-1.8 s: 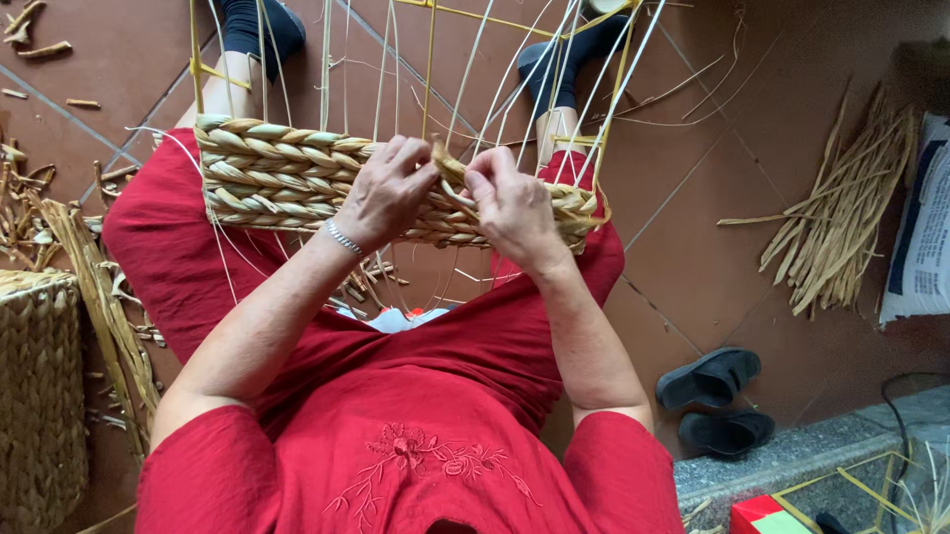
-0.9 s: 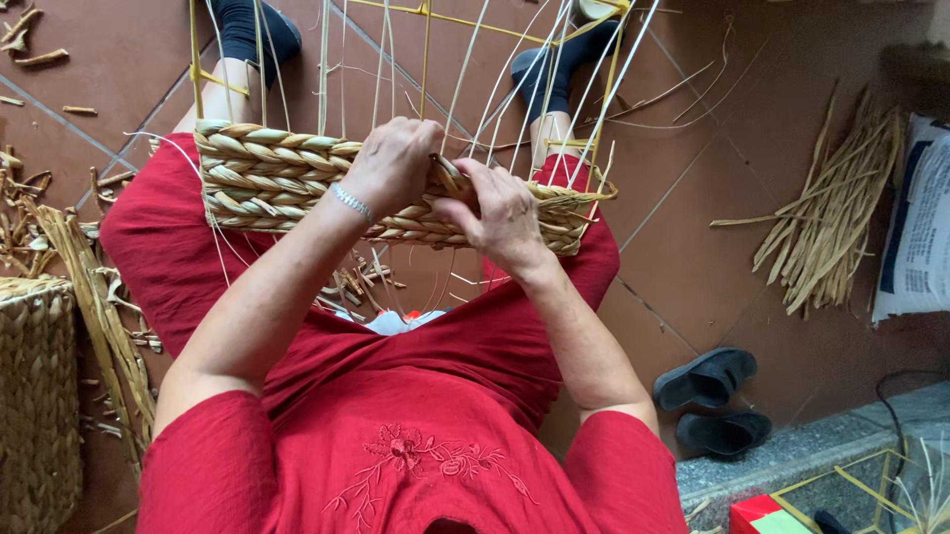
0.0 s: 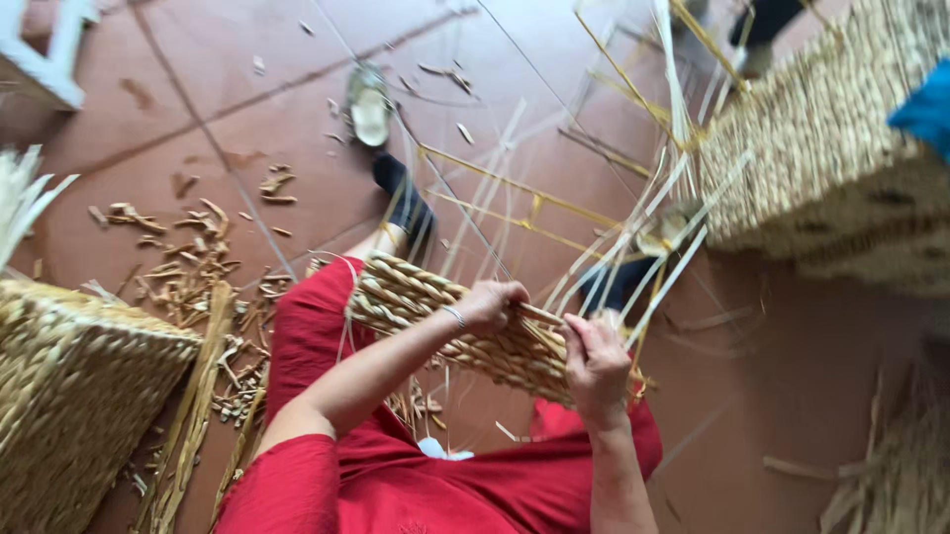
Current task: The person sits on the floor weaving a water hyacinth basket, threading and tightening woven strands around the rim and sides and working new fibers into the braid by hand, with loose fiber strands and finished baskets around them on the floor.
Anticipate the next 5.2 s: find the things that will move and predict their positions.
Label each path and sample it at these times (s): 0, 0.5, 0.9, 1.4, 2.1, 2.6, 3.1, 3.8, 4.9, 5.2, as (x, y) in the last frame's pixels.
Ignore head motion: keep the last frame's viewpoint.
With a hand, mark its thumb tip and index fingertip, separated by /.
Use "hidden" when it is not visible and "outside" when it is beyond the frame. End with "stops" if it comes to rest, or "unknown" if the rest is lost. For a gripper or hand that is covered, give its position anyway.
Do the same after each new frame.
partly woven basket on yellow wire frame: (487, 323) (504, 328) (499, 330) (496, 321) (496, 322) (495, 318) (474, 325) (469, 321) (462, 322) (462, 322)
left hand: (517, 313)/(532, 300) (548, 308)/(537, 301) (534, 308)/(528, 300) (537, 305)/(533, 286) (545, 309)/(543, 298) (551, 314)/(557, 305) (523, 310)/(539, 307) (535, 339)/(522, 323) (526, 297)/(531, 293) (520, 287)/(521, 276)
right hand: (567, 330)/(571, 318) (596, 314)/(599, 313) (549, 318)/(556, 298) (538, 309)/(555, 308) (550, 350)/(549, 329) (567, 355)/(568, 337) (565, 345)/(566, 340) (564, 327)/(566, 328) (637, 402)/(637, 404) (698, 443)/(703, 443)

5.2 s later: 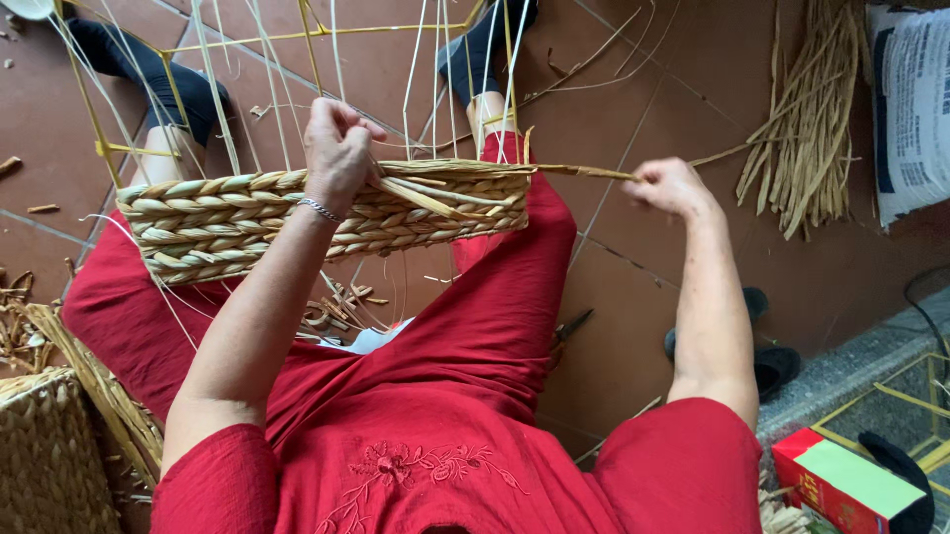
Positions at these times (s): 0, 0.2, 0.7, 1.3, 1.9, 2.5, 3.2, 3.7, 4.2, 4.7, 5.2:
left hand: (366, 127)/(359, 111) (380, 156)/(373, 133) (391, 158)/(369, 118) (391, 172)/(414, 148) (430, 169)/(416, 152) (393, 178)/(392, 164) (384, 119)/(381, 116) (388, 153)/(386, 112) (397, 154)/(414, 137) (415, 184)/(431, 159) (427, 177)/(431, 152)
right hand: (617, 192)/(622, 189) (587, 206)/(604, 159) (450, 202)/(449, 181) (440, 162)/(437, 156) (428, 152)/(425, 155) (416, 157)/(439, 151) (600, 190)/(600, 197) (508, 213)/(518, 196) (513, 203)/(519, 193) (470, 109)/(467, 96) (439, 111)/(442, 103)

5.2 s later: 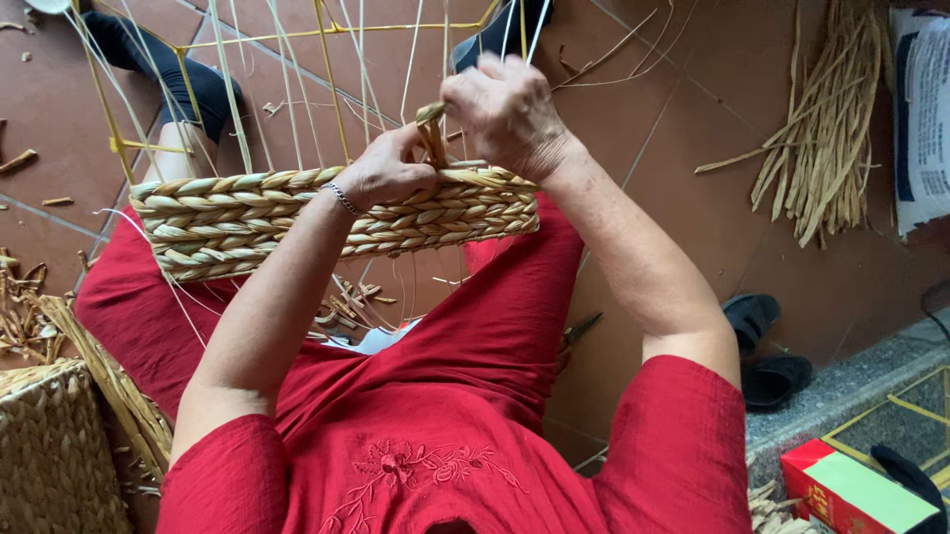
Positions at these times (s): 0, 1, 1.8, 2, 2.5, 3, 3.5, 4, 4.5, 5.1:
left hand: (439, 177)/(444, 152) (456, 152)/(441, 159) (462, 167)/(454, 164) (437, 142)/(442, 129) (398, 111)/(405, 110) (418, 173)/(411, 165) (421, 183)/(413, 176) (422, 192)/(412, 184) (426, 182)/(417, 172) (431, 147)/(421, 140)
right hand: (454, 111)/(457, 103) (527, 146)/(528, 141) (561, 160)/(568, 165) (566, 141)/(580, 165) (661, 190)/(659, 191) (451, 162)/(462, 153) (435, 179)/(439, 133) (446, 175)/(445, 158) (448, 165)/(443, 144) (465, 167)/(475, 164)

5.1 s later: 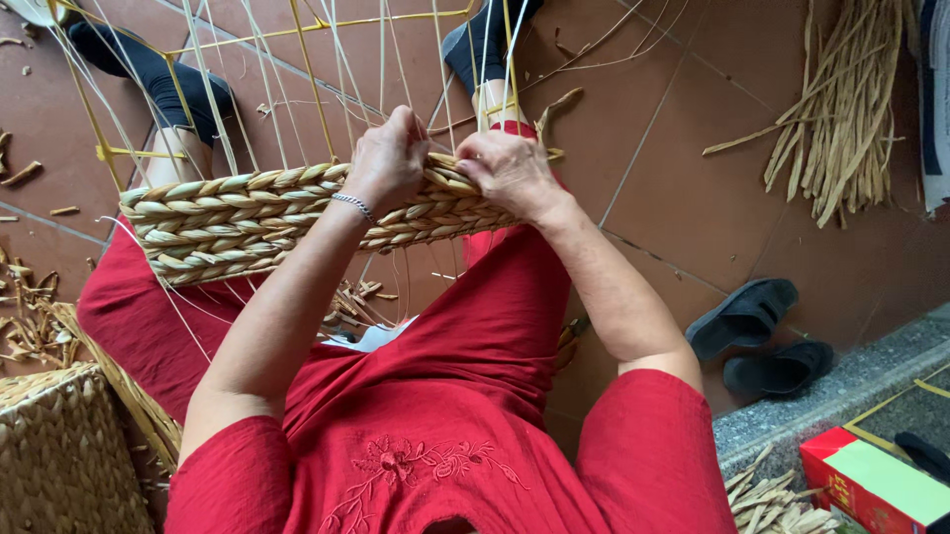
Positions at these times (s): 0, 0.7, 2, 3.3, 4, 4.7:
partly woven basket on yellow wire frame: (330, 202) (323, 202) (327, 201) (381, 164) (429, 121) (425, 120)
left hand: (423, 140)/(413, 134) (435, 143)/(423, 103) (445, 155)/(438, 144) (140, 344)/(132, 338) (180, 357)/(178, 351) (178, 347)/(173, 344)
right hand: (458, 159)/(468, 155) (483, 194)/(489, 171) (469, 147)/(492, 134) (529, 103)/(548, 63) (548, 80)/(561, 49) (546, 83)/(548, 58)

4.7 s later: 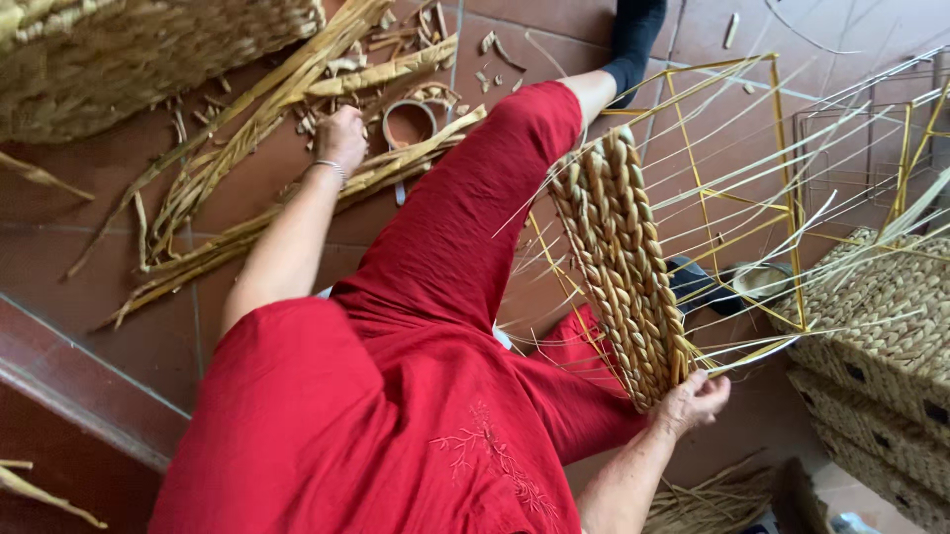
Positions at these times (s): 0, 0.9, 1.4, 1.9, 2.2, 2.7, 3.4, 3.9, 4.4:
long dried water hyacinth strand: (350, 131) (529, 179) (489, 201) (481, 197) (423, 223) (369, 220) (294, 258) (459, 323) (437, 311)
left hand: (370, 103)/(371, 97) (570, 238)/(587, 233) (559, 268)/(578, 254) (532, 267)/(525, 266) (547, 278)/(555, 261) (531, 287)/(528, 283) (561, 294)/(577, 287) (551, 320)/(542, 323) (515, 316)/(537, 294)
right hand: (708, 362)/(723, 357) (580, 320)/(581, 315) (563, 327)/(573, 307) (555, 316)/(555, 308) (557, 311)/(559, 300) (554, 316)/(544, 312) (581, 324)/(568, 324) (581, 313)/(578, 303) (533, 310)/(532, 299)

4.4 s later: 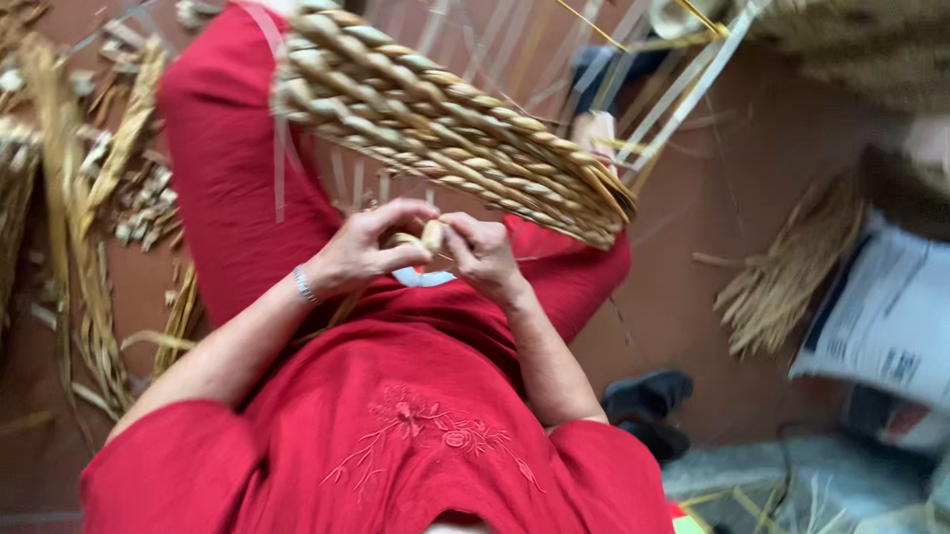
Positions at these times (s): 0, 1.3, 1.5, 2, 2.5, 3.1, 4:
long dried water hyacinth strand: (350, 303) (382, 264) (385, 268) (444, 259) (454, 204) (468, 258) (513, 227)
left hand: (421, 254)/(431, 216) (426, 206)/(441, 185) (429, 211)/(441, 217) (441, 270)/(430, 268) (432, 239)/(443, 197) (473, 264)/(460, 257) (509, 234)/(498, 239)
right hand: (445, 230)/(437, 221) (498, 205)/(494, 188) (537, 211)/(530, 184) (606, 187)/(603, 193) (601, 179)/(606, 172) (583, 200)/(578, 196) (556, 224)/(547, 206)

